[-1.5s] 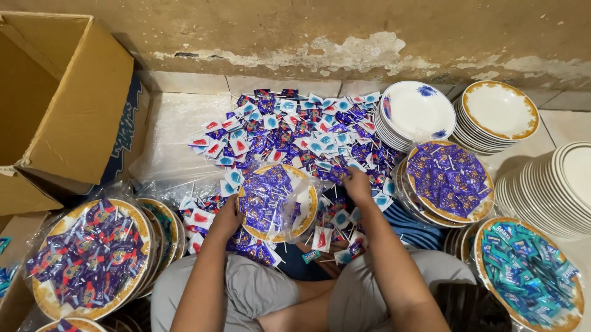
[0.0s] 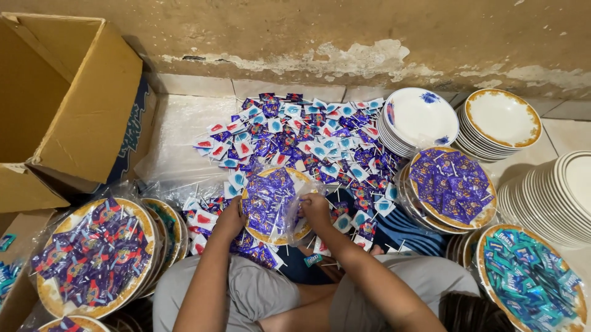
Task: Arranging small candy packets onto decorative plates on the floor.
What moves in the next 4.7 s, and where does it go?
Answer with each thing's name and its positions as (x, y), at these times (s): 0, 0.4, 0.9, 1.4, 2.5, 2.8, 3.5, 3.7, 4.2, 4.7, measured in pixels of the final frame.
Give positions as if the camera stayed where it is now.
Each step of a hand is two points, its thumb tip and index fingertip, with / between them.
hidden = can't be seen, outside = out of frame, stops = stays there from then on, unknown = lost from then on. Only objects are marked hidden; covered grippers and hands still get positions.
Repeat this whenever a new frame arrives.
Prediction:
purple lollipop packet: hidden hidden hidden hidden hidden hidden hidden hidden (305, 151) (332, 198)
right hand: (303, 204)/(299, 200) (298, 207)/(298, 208) (316, 168)/(312, 166) (296, 162)/(285, 154) (313, 203)/(310, 194) (314, 198)/(313, 193) (322, 156)/(319, 154) (303, 158)/(304, 152) (308, 154)/(312, 150) (341, 191)/(345, 191)

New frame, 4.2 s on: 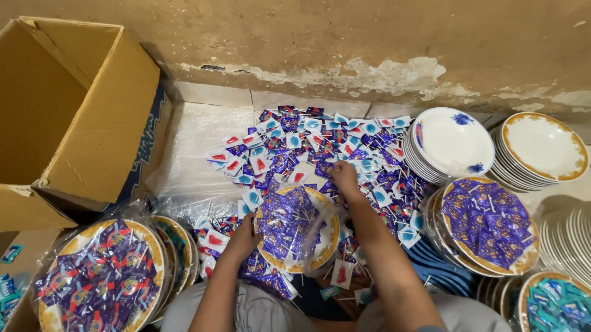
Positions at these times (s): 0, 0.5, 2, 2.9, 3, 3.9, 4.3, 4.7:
purple lollipop packet: (324, 170) (352, 224) hidden hidden hidden hidden hidden hidden
purple lollipop packet: hidden hidden hidden (358, 232) (345, 238) (321, 249) hidden hidden
right hand: (327, 173)/(332, 169) (363, 219)/(366, 218) (284, 172)/(275, 161) (365, 226)/(368, 226) (350, 234)/(352, 234) (322, 242)/(326, 243) (315, 273)/(331, 272) (337, 269)/(339, 263)

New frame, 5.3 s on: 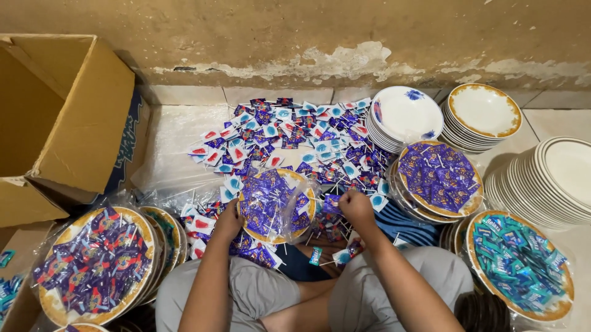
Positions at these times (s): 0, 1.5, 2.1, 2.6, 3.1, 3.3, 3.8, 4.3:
purple lollipop packet: hidden hidden (332, 166) (309, 194) (296, 209) hidden hidden hidden
right hand: (342, 203)/(342, 205) (303, 172)/(291, 167) (330, 171)/(337, 169) (314, 194)/(316, 193) (294, 209)/(293, 207) (297, 209)/(295, 209) (356, 189)/(356, 177) (337, 190)/(344, 182)

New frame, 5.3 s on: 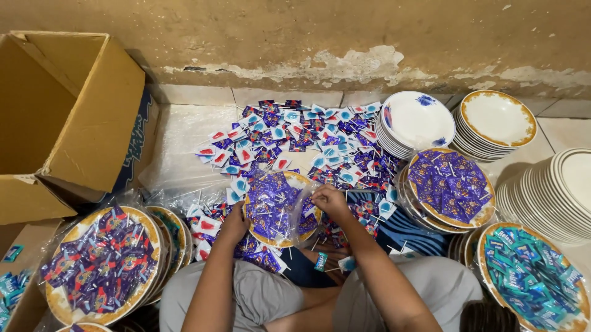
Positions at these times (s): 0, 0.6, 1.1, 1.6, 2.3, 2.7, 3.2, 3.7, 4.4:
purple lollipop packet: hidden hidden hidden hidden (348, 177) (341, 187) (345, 199) (305, 206) hidden
right hand: (310, 203)/(312, 198) (306, 207)/(305, 199) (356, 188)/(353, 188) (358, 183)/(355, 182) (350, 183)/(350, 176) (351, 182)/(351, 181) (367, 205)/(370, 201) (311, 202)/(309, 202) (357, 170)/(355, 165)

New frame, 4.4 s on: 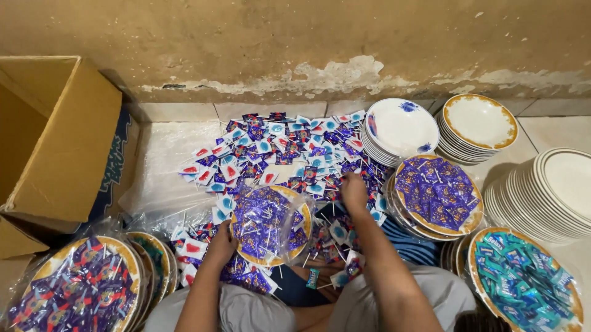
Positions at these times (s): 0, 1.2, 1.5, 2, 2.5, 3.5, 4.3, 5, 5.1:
purple lollipop packet: hidden (325, 214) (299, 235) hidden hidden hidden hidden hidden hidden
right hand: (346, 182)/(344, 176) (340, 213)/(341, 210) (297, 223)/(298, 222) (332, 192)/(329, 192) (351, 189)/(351, 181) (300, 213)/(303, 217) (358, 188)/(364, 172) (350, 191)/(347, 189) (349, 195)/(347, 187)

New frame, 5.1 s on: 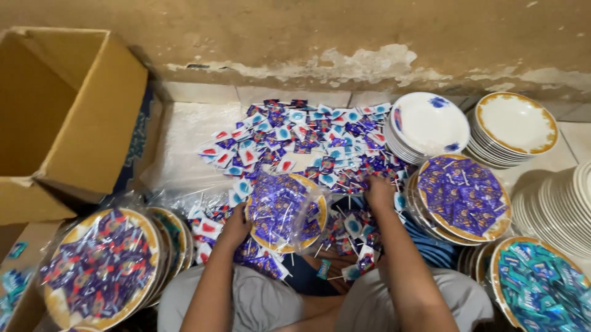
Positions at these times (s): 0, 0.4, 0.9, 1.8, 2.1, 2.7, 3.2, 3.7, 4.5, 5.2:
purple lollipop packet: hidden (340, 209) (308, 214) hidden hidden hidden hidden hidden hidden hidden
purple lollipop packet: hidden hidden hidden hidden hidden (351, 204) (312, 210) hidden hidden hidden
purple lollipop packet: hidden hidden hidden hidden hidden hidden hidden hidden (340, 195) (314, 204)
right hand: (367, 189)/(365, 181) (353, 208)/(345, 201) (311, 218)/(311, 211) (368, 172)/(365, 161) (381, 159)/(380, 152) (364, 202)/(358, 195) (323, 209)/(320, 206) (371, 182)/(370, 173) (345, 195)/(351, 188) (321, 202)/(324, 204)

